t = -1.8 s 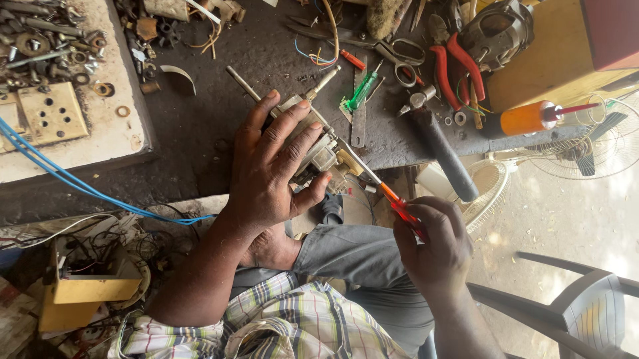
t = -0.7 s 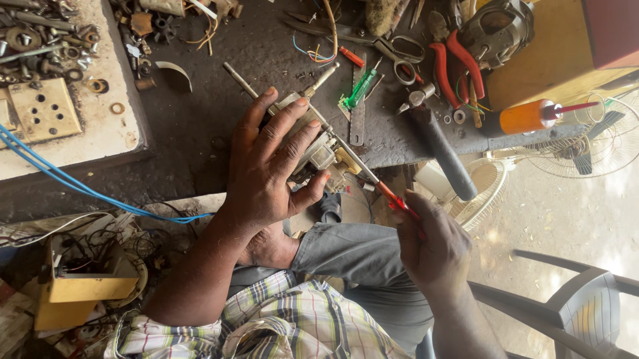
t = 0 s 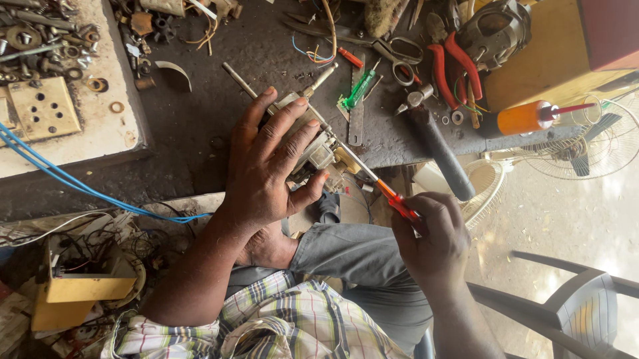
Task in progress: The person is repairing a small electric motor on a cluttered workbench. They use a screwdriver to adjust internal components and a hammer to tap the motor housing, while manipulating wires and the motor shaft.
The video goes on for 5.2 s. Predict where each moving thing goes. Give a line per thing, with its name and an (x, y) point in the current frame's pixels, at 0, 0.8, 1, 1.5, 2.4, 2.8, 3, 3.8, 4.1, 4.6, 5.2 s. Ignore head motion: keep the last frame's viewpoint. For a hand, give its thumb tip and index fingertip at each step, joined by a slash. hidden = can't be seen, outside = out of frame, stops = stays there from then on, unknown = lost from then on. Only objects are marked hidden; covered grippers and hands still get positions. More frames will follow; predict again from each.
right hand: (395, 210)/(411, 197) (398, 210)/(408, 193) (399, 210)/(412, 198) (397, 208)/(408, 198) (393, 205)/(403, 193) (393, 207)/(403, 193) (393, 208)/(403, 194) (393, 209)/(402, 194) stops

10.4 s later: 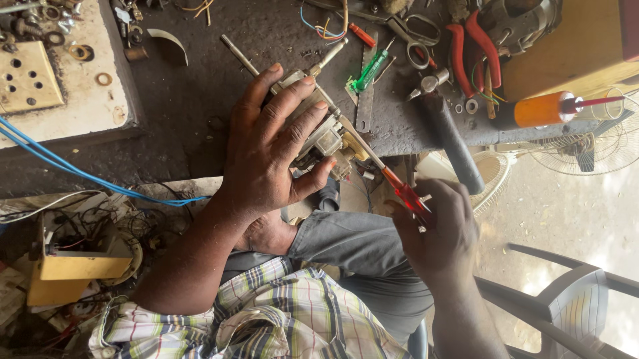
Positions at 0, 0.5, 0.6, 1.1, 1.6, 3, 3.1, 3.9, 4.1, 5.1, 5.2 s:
orange-handled screwdriver: (384, 169) (386, 169) (387, 166) (385, 166) (387, 168) (384, 171) (387, 170) (388, 169) (391, 166) (372, 159) (373, 161)
small electric motor with shaft: (309, 121) (309, 122) (308, 120) (307, 121) (308, 123) (310, 125) (310, 123) (313, 123) (308, 120) (316, 129) (318, 130)
left hand: (334, 161)/(320, 107) (333, 161)/(319, 107) (333, 160)/(319, 107) (333, 160)/(318, 107) (333, 162)/(318, 107) (334, 164)/(321, 110) (334, 164)/(321, 110) (338, 160)/(323, 107) (341, 152)/(322, 104) (326, 109)/(339, 85) (328, 109)/(339, 88)
right hand: (406, 200)/(420, 183) (405, 202)/(424, 185) (409, 197)/(423, 189) (406, 198)/(421, 187) (406, 199)/(419, 187) (403, 205)/(420, 191) (405, 201)/(418, 188) (402, 206)/(413, 191) (407, 198)/(415, 187) (387, 189)/(403, 174) (388, 188)/(402, 176)

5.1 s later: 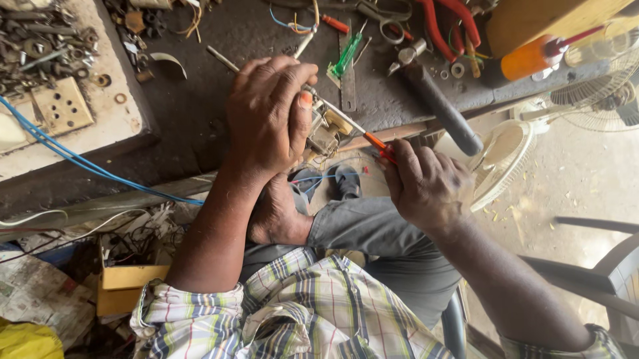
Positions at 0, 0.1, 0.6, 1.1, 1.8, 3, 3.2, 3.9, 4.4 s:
orange-handled screwdriver: (366, 135) (368, 135) (365, 138) (364, 134) (358, 131) (399, 135) (380, 122) (360, 48) (369, 45)
small electric motor with shaft: (302, 114) (303, 114) (303, 111) (294, 105) (290, 103) (284, 106) (288, 107) (290, 123) (285, 117)
left hand: (305, 93)/(313, 71) (307, 92)/(314, 74) (308, 94)/(313, 78) (306, 91)/(313, 80) (297, 87)/(309, 77) (288, 101)/(294, 78) (290, 110)/(288, 87) (290, 142)/(267, 101) (27, 58)/(15, 46)
right hand: (387, 159)/(398, 141) (387, 158)/(397, 143) (384, 158)/(385, 157) (375, 162)/(394, 149) (369, 151)/(391, 152) (400, 168)/(412, 156) (391, 157)/(400, 132) (353, 93)/(357, 70) (358, 91)/(363, 71)

